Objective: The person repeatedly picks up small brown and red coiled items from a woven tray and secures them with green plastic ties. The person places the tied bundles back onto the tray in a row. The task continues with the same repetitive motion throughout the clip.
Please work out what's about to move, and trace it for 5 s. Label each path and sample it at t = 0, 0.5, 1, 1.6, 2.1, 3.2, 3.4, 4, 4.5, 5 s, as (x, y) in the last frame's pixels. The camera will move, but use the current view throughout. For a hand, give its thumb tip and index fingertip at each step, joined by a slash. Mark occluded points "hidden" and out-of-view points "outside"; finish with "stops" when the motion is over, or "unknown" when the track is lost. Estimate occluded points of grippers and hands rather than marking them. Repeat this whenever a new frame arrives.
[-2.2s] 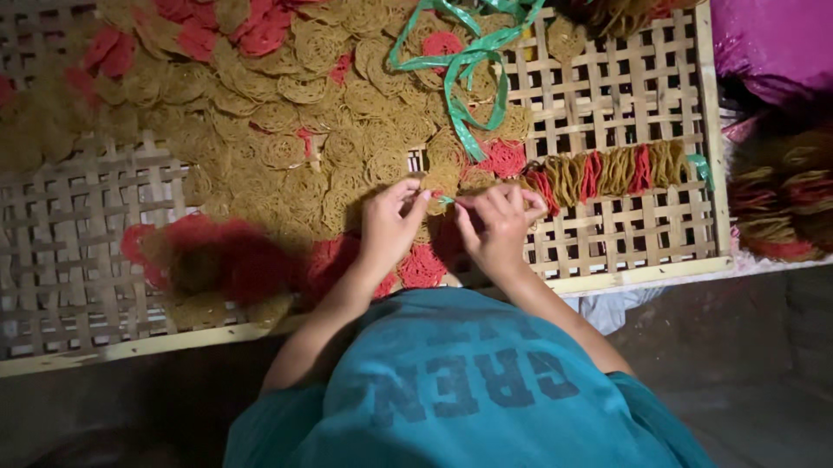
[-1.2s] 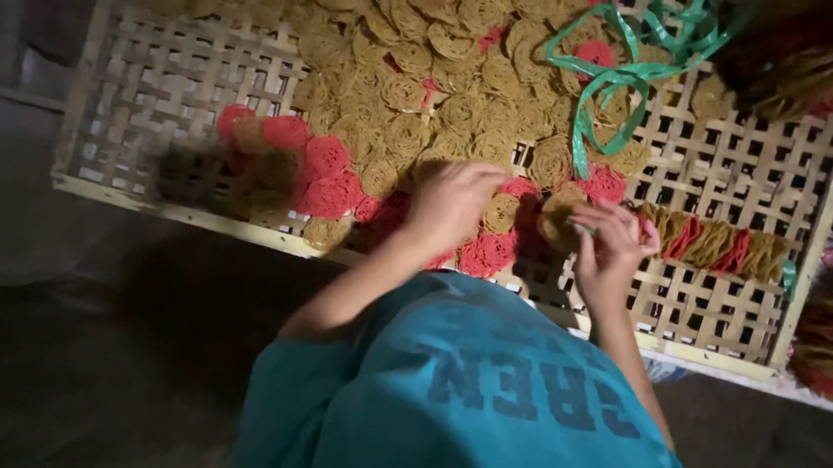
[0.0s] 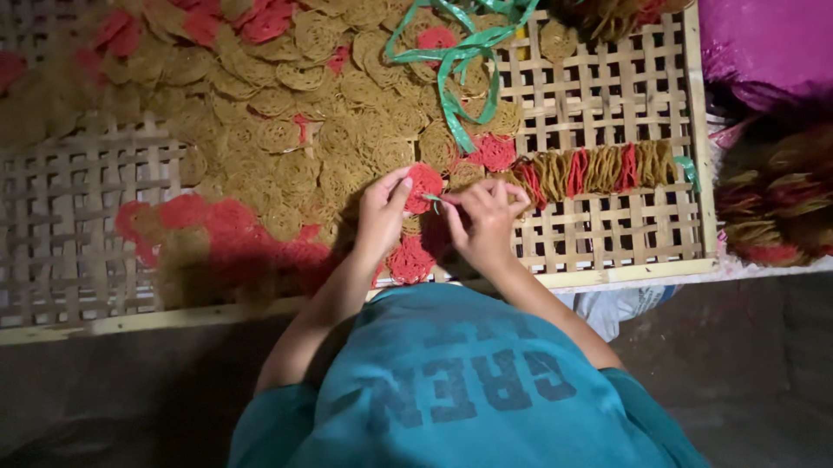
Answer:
red coiled disc: (422, 189) (427, 188) (433, 188) (435, 190) (442, 189) (474, 204) (479, 197) hidden hidden hidden
red coiled disc: hidden hidden hidden hidden hidden hidden hidden (407, 177) (388, 177) (388, 177)
left hand: (408, 181)/(412, 170) (419, 184)/(423, 168) (424, 186)/(428, 171) (426, 190)/(430, 172) (431, 192)/(437, 174) (351, 193)/(352, 177) (405, 223)/(421, 205) (415, 180)/(406, 155) (438, 189)/(446, 180) (436, 193)/(443, 183)
right hand: (446, 205)/(448, 199) (446, 203)/(454, 197) (447, 202)/(454, 197) (447, 204)/(454, 196) (448, 204)/(455, 196) (492, 199)/(486, 195) (499, 192)/(500, 185) (475, 178)/(478, 173) (498, 164)/(498, 159) (469, 200)/(470, 185)

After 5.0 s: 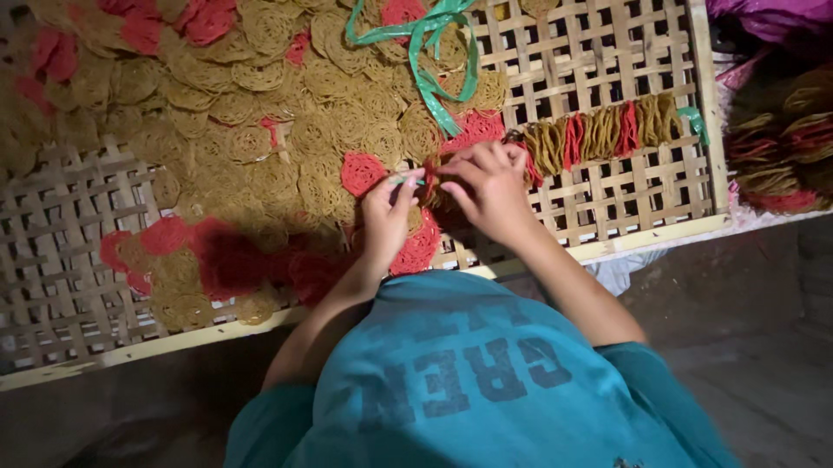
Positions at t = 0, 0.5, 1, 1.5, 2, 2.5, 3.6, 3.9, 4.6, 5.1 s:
red coiled disc: (363, 173) (363, 173) (361, 162) (284, 133) stops
left hand: (415, 181)/(421, 170) (414, 184)/(410, 175) (356, 160)/(347, 148) (423, 180)/(428, 177) (417, 186)/(422, 177) (413, 180)/(415, 173) (414, 182)/(417, 165) (417, 186)/(430, 161) (415, 185)/(426, 167) (415, 186)/(424, 168)
right hand: (447, 186)/(445, 170) (430, 187)/(432, 168) (426, 186)/(430, 177) (468, 158)/(469, 151) (487, 221)/(472, 193) (497, 213)/(475, 184) (474, 193)/(445, 174) (470, 188)/(446, 173) (495, 175)/(457, 160) (522, 176)/(494, 154)

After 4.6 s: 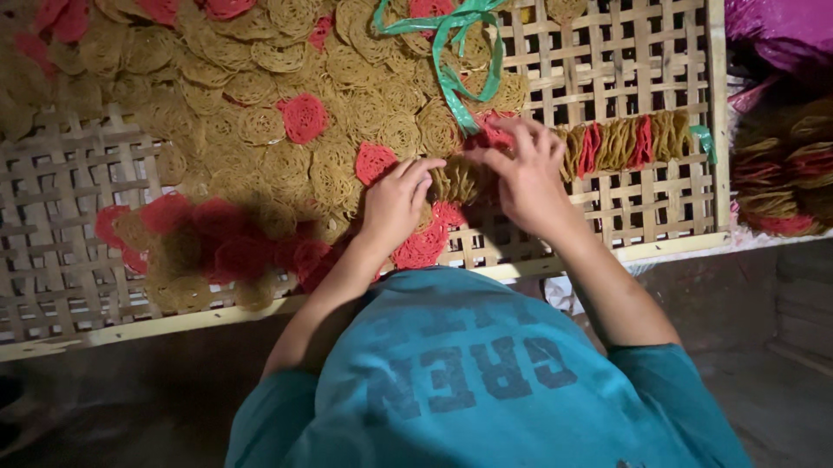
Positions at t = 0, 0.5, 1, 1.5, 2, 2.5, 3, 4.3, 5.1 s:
string of brown and red coils on green tie: (573, 149) (592, 147) (570, 146) (564, 152) (567, 152) (573, 146) (575, 157) stops
red coiled disc: (302, 117) (302, 117) (302, 117) (302, 117) (302, 117) (302, 117) (309, 124) (433, 162) (436, 163)
brown coiled disc: hidden hidden hidden hidden hidden (421, 184) (399, 196) stops
left hand: (429, 179)/(441, 161) (428, 180)/(438, 163) (419, 177)/(429, 159) (420, 181)/(430, 164) (420, 184)/(427, 166) (421, 188)/(413, 164) (325, 143)/(309, 111) (419, 171)/(413, 157) (427, 172)/(422, 159)
right hand: (509, 175)/(472, 157) (536, 177)/(510, 153) (510, 203)/(484, 182) (496, 195)/(462, 177) (444, 189)/(442, 173) (446, 196)/(446, 178) (467, 182)/(469, 180) (448, 182)/(454, 173) (449, 183)/(456, 174)

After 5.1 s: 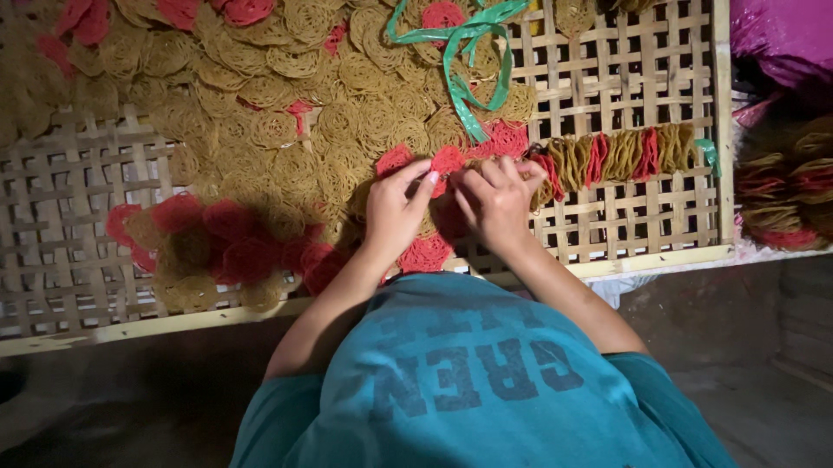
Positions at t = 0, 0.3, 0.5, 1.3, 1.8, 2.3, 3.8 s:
string of brown and red coils on green tie: (579, 161) (580, 161) (580, 164) (573, 172) (577, 164) (581, 160) (608, 164)
red coiled disc: (445, 166) (449, 169) (451, 176) (457, 192) (460, 187) (479, 184) hidden
left hand: (435, 176)/(431, 163) (432, 182)/(434, 161) (442, 178)/(445, 167) (453, 177)/(436, 169) (455, 169)/(439, 161) (314, 190)/(298, 172) (429, 144)/(426, 143)
right hand: (457, 187)/(463, 178) (457, 181)/(462, 179) (458, 187)/(462, 181) (474, 208)/(463, 182) (470, 201)/(475, 180) (494, 172)/(486, 164) (479, 182)/(483, 181)

